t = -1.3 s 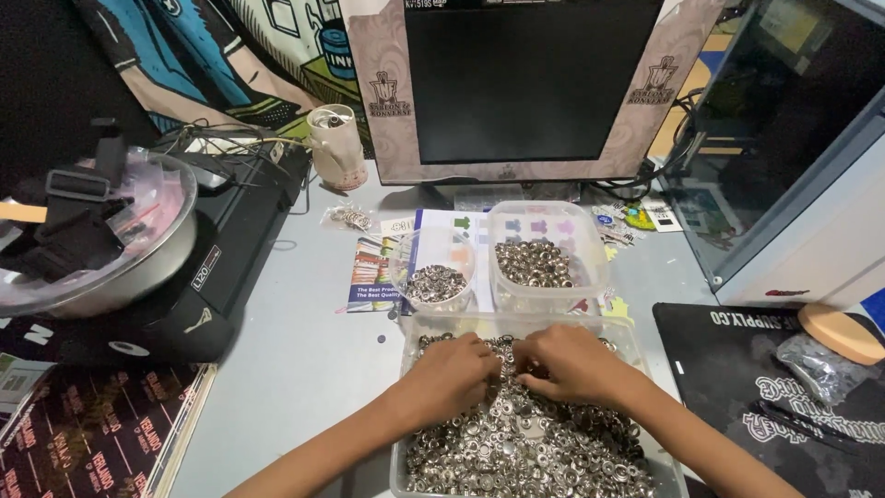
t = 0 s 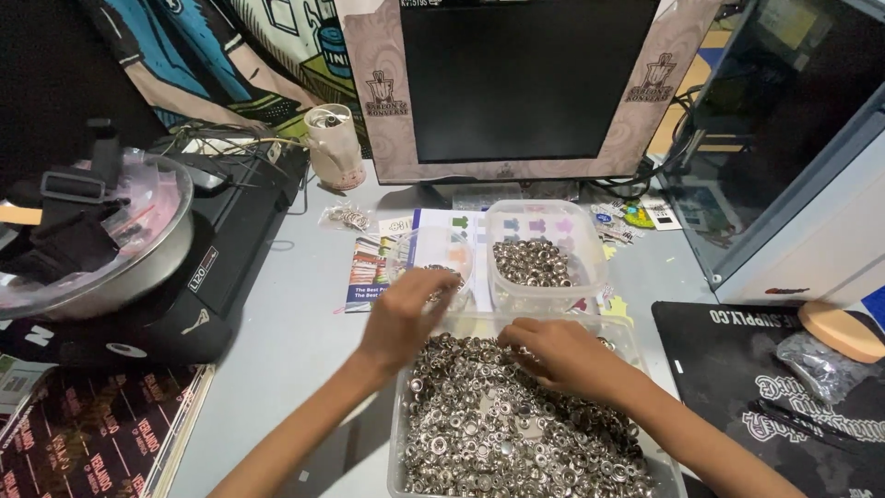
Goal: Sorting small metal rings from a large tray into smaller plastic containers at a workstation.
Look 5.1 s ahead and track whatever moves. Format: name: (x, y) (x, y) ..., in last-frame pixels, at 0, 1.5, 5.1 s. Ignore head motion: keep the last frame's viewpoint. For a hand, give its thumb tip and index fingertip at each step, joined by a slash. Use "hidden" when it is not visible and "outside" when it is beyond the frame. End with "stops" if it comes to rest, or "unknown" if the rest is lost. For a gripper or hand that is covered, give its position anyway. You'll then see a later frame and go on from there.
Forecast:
left hand: (450, 291)/(459, 284) (467, 374)/(486, 373) outside
right hand: (524, 357)/(507, 351) (508, 362)/(505, 357) (507, 372)/(499, 364)

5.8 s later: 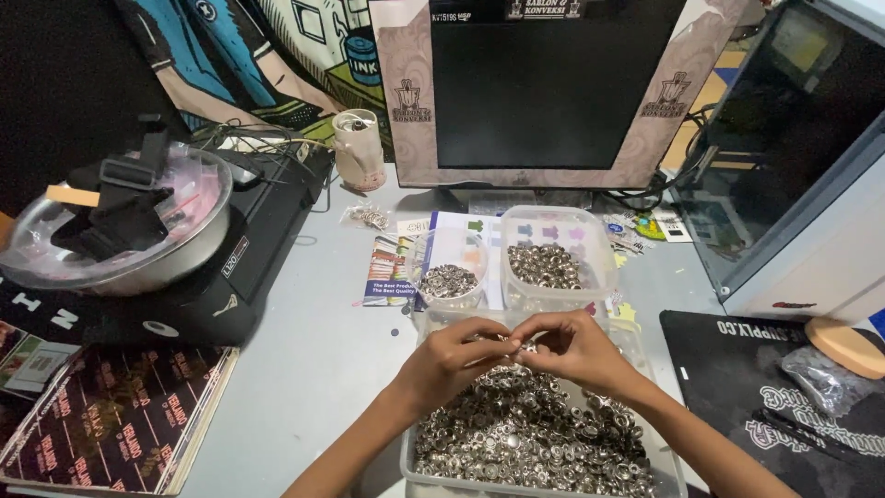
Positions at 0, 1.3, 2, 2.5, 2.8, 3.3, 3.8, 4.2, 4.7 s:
small metal ring: (514, 350) (499, 345) (439, 294) hidden hidden hidden hidden hidden hidden
small metal ring: hidden hidden hidden hidden (507, 359) (502, 361) (450, 303) hidden hidden
left hand: (507, 365)/(514, 346) (494, 353)/(501, 329) (436, 298)/(444, 288) (462, 316)/(473, 299) (493, 356)/(503, 343) (498, 368)/(503, 350) (451, 310)/(455, 299) (458, 314)/(466, 298) (494, 367)/(501, 355)
right hand: (513, 360)/(508, 349) (516, 355)/(507, 350) (519, 381)/(508, 372) (527, 389)/(521, 378) (516, 363)/(511, 352) (512, 359)/(505, 355) (524, 369)/(510, 362) (532, 381)/(528, 379) (514, 362)/(508, 354)

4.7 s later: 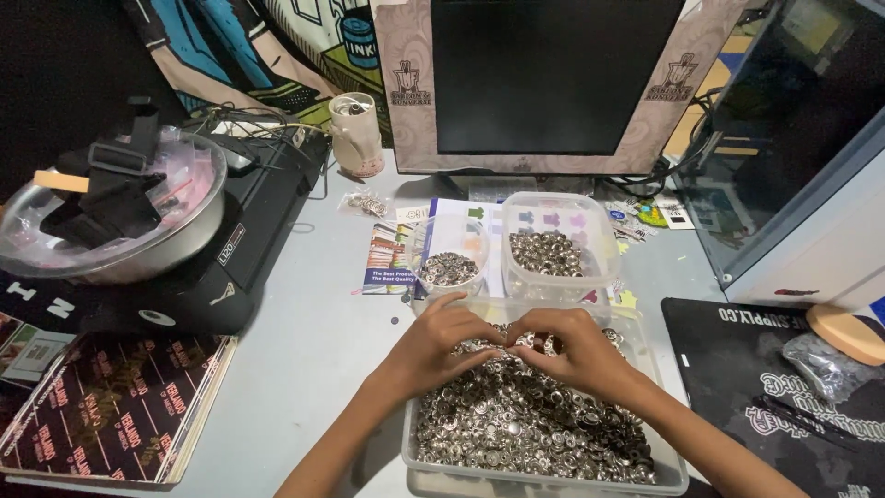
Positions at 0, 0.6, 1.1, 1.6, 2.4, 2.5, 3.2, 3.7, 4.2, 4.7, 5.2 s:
small metal ring: (505, 347) (506, 355) (446, 282) hidden hidden hidden hidden hidden hidden hidden hidden
small metal ring: hidden hidden hidden hidden hidden hidden hidden hidden (499, 342) (504, 347) (506, 362)
left hand: (496, 356)/(503, 344) (499, 359)/(504, 347) (448, 288)/(444, 279) (480, 344)/(482, 335) (494, 363)/(503, 350) (491, 361)/(497, 352) (453, 290)/(454, 259) (487, 329)/(492, 321) (493, 348)/(501, 335) (496, 355)/(502, 340) (501, 367)/(505, 360)
right hand: (516, 351)/(509, 343) (515, 354)/(512, 345) (510, 397)/(487, 360) (530, 390)/(525, 389) (509, 353)/(504, 352) (510, 356)/(502, 351) (513, 461)/(484, 457) (566, 404)/(551, 409) (517, 351)/(504, 346) (516, 355)/(503, 344) (514, 372)/(512, 343)

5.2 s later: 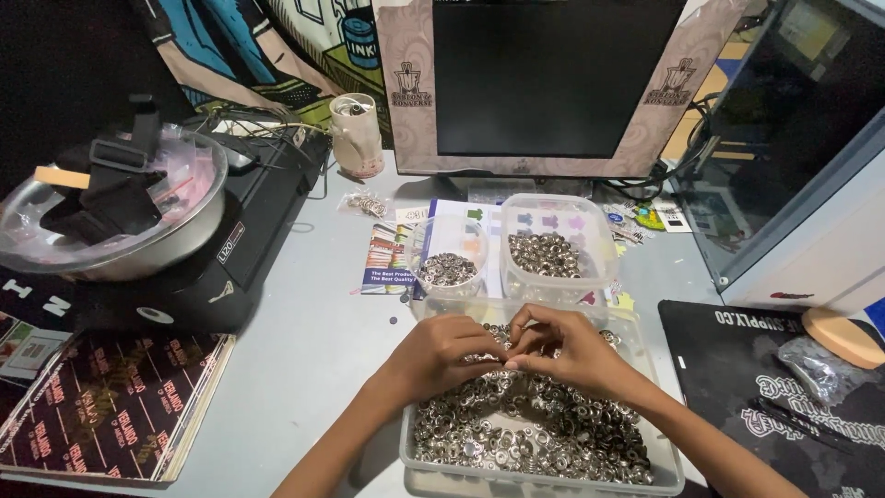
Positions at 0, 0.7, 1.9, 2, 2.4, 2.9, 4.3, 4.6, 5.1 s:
small metal ring: (505, 362) (504, 361) (500, 336) (481, 331) hidden hidden hidden hidden hidden
left hand: (499, 367)/(504, 360) (499, 364)/(503, 360) (488, 355)/(491, 350) (477, 334)/(484, 326) (460, 305)/(467, 288) (500, 360)/(505, 346) (491, 346)/(498, 337) (500, 354)/(503, 338) (497, 360)/(502, 343)
right hand: (512, 372)/(510, 343) (504, 375)/(494, 356) (510, 347)/(505, 332) (511, 347)/(506, 332) (510, 350)/(501, 330) (510, 362)/(510, 340) (539, 360)/(536, 358) (518, 358)/(517, 355) (510, 353)/(510, 351)

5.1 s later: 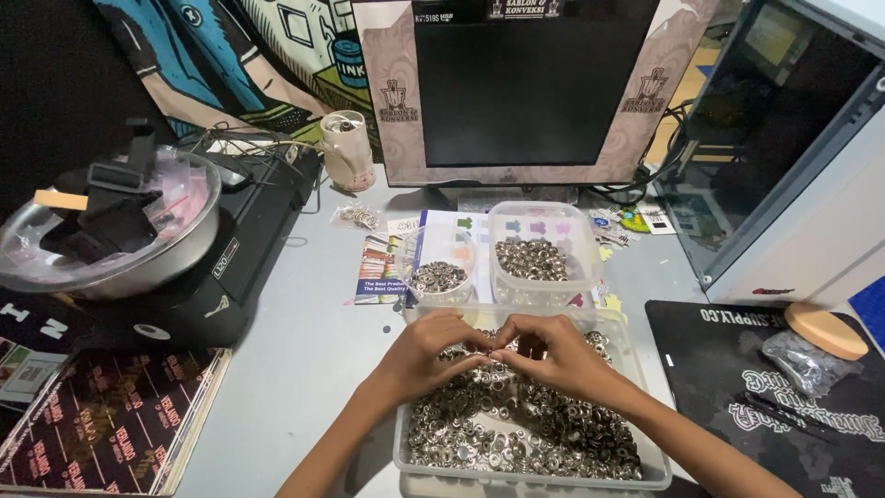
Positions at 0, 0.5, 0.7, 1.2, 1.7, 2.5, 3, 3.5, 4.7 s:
small metal ring: (489, 354) (484, 339) (447, 304) hidden hidden hidden hidden hidden hidden
small metal ring: hidden hidden hidden hidden hidden (504, 333) (508, 329) (470, 290) hidden
left hand: (486, 363)/(490, 347) (476, 345)/(476, 335) (443, 307)/(442, 300) (427, 287)/(429, 265) (491, 326)/(502, 318) (503, 330)/(503, 319) (502, 335)/(502, 320) (467, 295)/(470, 285) (493, 338)/(495, 327)
right hand: (498, 356)/(498, 354) (500, 350)/(496, 345) (527, 339)/(519, 333) (575, 366)/(567, 359) (570, 375)/(562, 365) (512, 342)/(509, 340) (514, 327)/(512, 320) (508, 355)/(532, 353) (509, 339)/(499, 329)

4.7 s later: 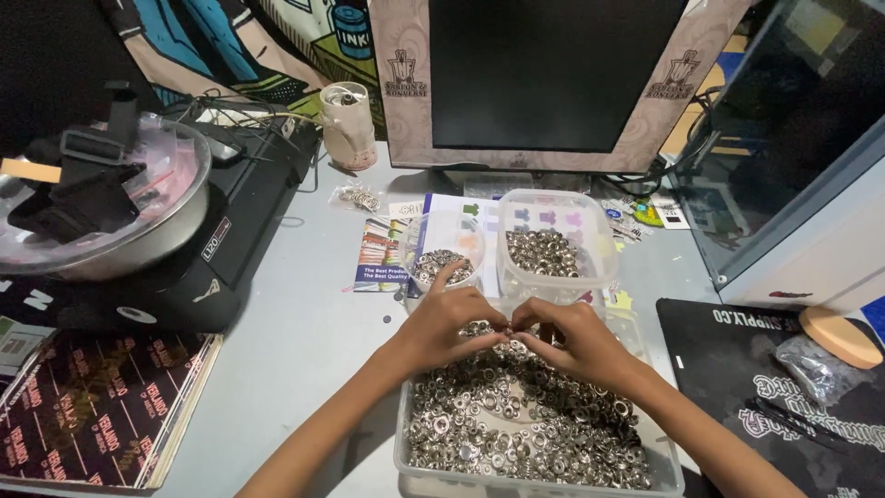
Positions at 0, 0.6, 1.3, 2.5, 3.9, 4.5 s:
left hand: (504, 338)/(506, 327) (506, 331)/(506, 321) (500, 326)/(504, 319) (495, 344)/(492, 339) (492, 350)/(494, 338) (491, 337)/(497, 332)
right hand: (521, 340)/(510, 329) (547, 300)/(534, 292) (520, 343)/(504, 329) (542, 303)/(531, 286) (494, 397)/(471, 372) (515, 374)/(510, 373)

